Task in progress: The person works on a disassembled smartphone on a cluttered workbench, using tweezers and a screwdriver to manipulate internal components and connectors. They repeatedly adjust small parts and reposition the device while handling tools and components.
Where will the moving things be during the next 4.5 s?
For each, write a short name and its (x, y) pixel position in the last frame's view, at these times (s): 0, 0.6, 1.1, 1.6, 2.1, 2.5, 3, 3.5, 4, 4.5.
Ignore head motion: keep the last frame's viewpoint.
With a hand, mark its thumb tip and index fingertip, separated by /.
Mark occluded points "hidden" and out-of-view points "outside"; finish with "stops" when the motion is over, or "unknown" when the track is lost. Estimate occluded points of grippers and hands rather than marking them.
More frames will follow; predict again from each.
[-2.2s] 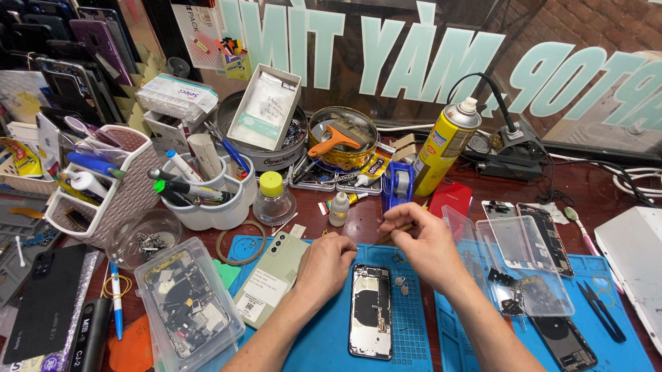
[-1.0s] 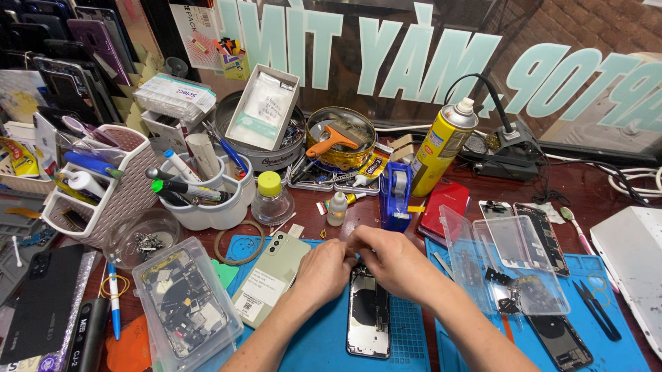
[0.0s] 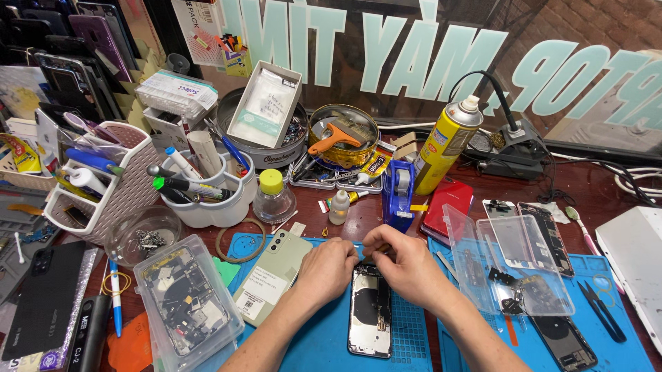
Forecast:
brass precision screwdriver: (372, 253) (369, 255) (376, 254) (382, 253) (388, 252) (406, 258) (400, 263) (406, 281) (413, 302) (413, 302)
left hand: (356, 259)/(351, 261) (354, 258)/(350, 261) (353, 260)/(350, 257) (355, 258)/(352, 258) (355, 259)/(350, 262) (365, 275)/(365, 272) (362, 266)/(359, 257) (364, 276)/(357, 256) (364, 276)/(358, 258) (364, 275)/(358, 262)
right hand: (375, 254)/(369, 246) (372, 256)/(362, 247) (365, 249)/(354, 242) (376, 256)/(360, 249) (388, 252)/(378, 240) (401, 245)/(398, 231) (401, 278)/(401, 252) (377, 269)/(380, 268) (378, 266)/(380, 263) (382, 267)/(383, 265)

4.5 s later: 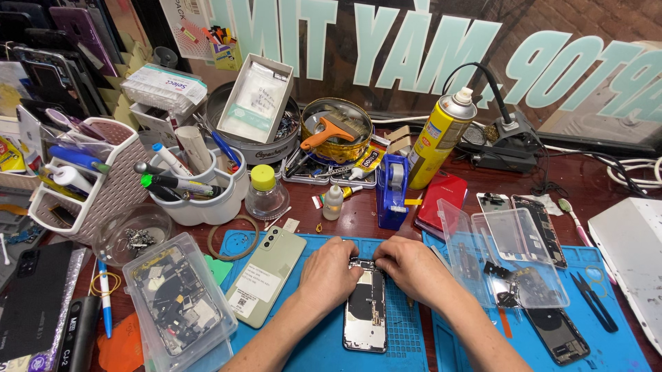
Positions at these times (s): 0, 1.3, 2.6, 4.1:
opened smartphone with exposed internals: (365, 305) (368, 278) (351, 246) (348, 242)
left hand: (360, 270)/(354, 257) (370, 246)/(371, 240) (354, 239)/(345, 212) (350, 234)/(345, 215)
right hand: (378, 262)/(379, 259) (399, 244)/(388, 233) (374, 272)/(375, 226) (364, 258)/(375, 251)

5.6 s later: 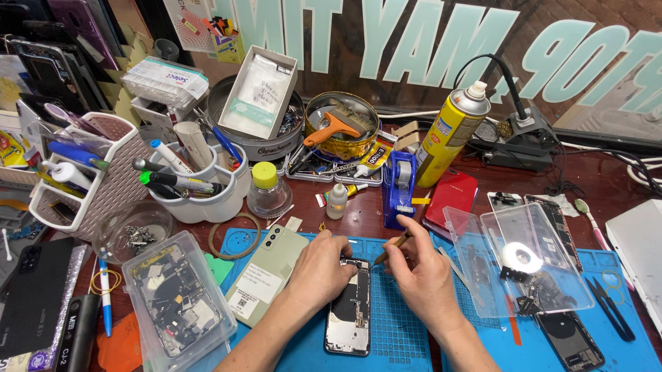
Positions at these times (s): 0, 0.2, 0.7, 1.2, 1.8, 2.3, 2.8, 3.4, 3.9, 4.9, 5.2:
brass precision screwdriver: (391, 249) (390, 250) (387, 250) (384, 251) (380, 247) (373, 250) (370, 251) (369, 252) (368, 251) (406, 254) (408, 248)
right hand: (388, 249)/(398, 216) (386, 251)/(395, 219) (366, 264)/(359, 239) (377, 261)/(378, 229) (381, 250)/(373, 222) (374, 257)/(372, 225) (369, 258)/(366, 226) (369, 261)/(368, 223) (367, 256)/(368, 220) (404, 264)/(408, 249) (407, 257)/(410, 247)

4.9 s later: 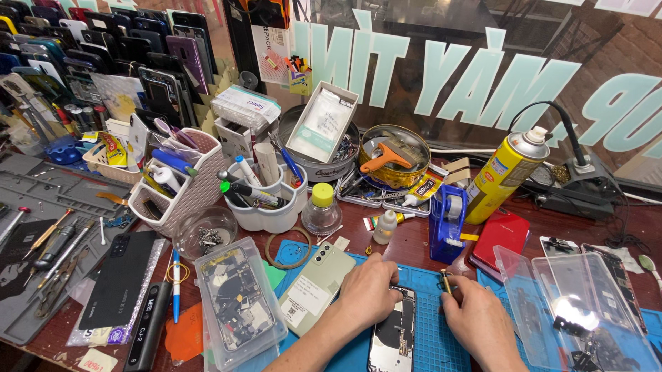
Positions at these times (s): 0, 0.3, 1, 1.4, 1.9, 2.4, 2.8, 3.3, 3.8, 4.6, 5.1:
brass precision screwdriver: (448, 285) (451, 279) (449, 279) (441, 276) (437, 277) (438, 278) (427, 286) (335, 308) stops
left hand: (400, 298)/(392, 284) (399, 297)/(391, 283) (399, 291)/(391, 282) (403, 297)/(406, 289) (382, 281)/(389, 277) (384, 298)/(396, 294) (400, 276)/(402, 267) (310, 243)/(315, 239) (182, 206)/(187, 208) (147, 210)/(151, 214) (153, 212)/(155, 217)
right hand: (444, 296)/(448, 282) (447, 289)/(451, 280) (438, 286)/(438, 280) (429, 286)/(429, 279) (425, 291)/(429, 279) (425, 291)/(429, 280) (425, 293)/(435, 283) (324, 245)/(314, 231) (184, 211)/(162, 193) (147, 213)/(134, 204) (155, 216)/(148, 209)

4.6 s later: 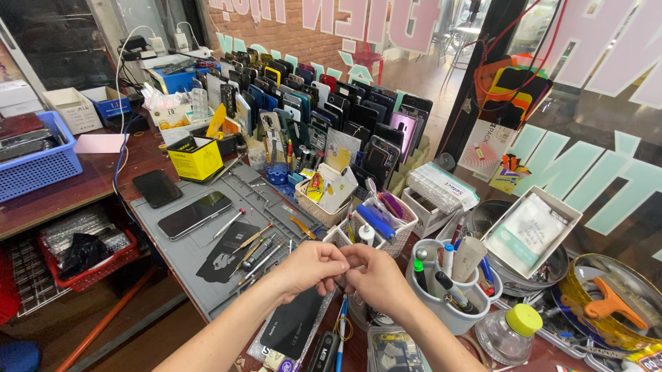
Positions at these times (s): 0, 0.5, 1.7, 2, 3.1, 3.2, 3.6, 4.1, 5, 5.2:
pair of silver precision screwdrivers: hidden hidden (300, 152) (302, 152) (361, 257) (370, 265) (392, 288) (411, 299) (511, 275) (521, 250)
left hand: (344, 266)/(344, 271) (345, 269)/(343, 273) (304, 164)/(301, 152) (307, 159)/(300, 152) (343, 230)/(353, 228) (352, 237)/(361, 234) (373, 259)/(383, 255) (410, 289)/(419, 286) (471, 314)/(487, 319) (472, 302)/(468, 305)
right hand: (348, 273)/(337, 257) (347, 273)/(340, 263) (344, 272)/(338, 257) (345, 270)/(339, 257) (404, 282)/(389, 270) (410, 290)/(396, 277) (422, 315)/(409, 303) (418, 327)/(414, 327) (472, 284)/(467, 264) (482, 254)/(486, 248)

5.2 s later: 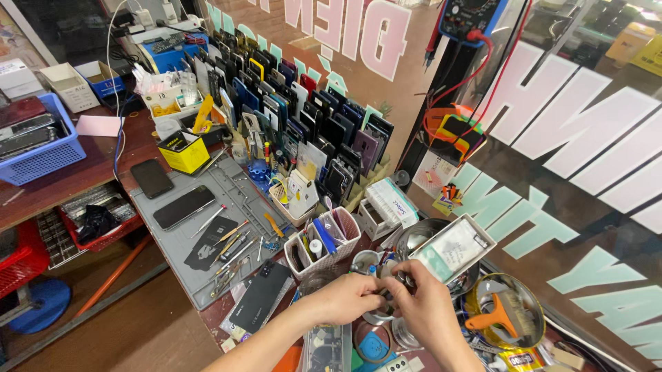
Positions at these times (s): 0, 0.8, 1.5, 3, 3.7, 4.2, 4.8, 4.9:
pair of silver precision screwdrivers: (391, 288) (343, 253) (290, 240) (272, 242) (272, 242) (272, 242) hidden hidden
bunch of grey metal screwdrivers: hidden hidden hidden (275, 146) (267, 144) (267, 155) (277, 224) (281, 224)
slim grey precision screwdriver: hidden hidden hidden hidden hidden hidden (335, 239) (349, 245)
left hand: (381, 303)/(382, 304) (342, 275)/(342, 277) (286, 251)/(287, 250) (280, 156)/(278, 156) (271, 145)/(274, 149) (281, 163)/(285, 167) (288, 233)/(282, 233) (285, 229)/(281, 224)
right hand: (385, 280)/(392, 275) (346, 265)/(354, 234) (301, 238)/(303, 232) (317, 232)/(318, 231) (314, 211)/(313, 211) (300, 193)/(299, 193) (329, 241)/(334, 234) (343, 242)/(345, 241)

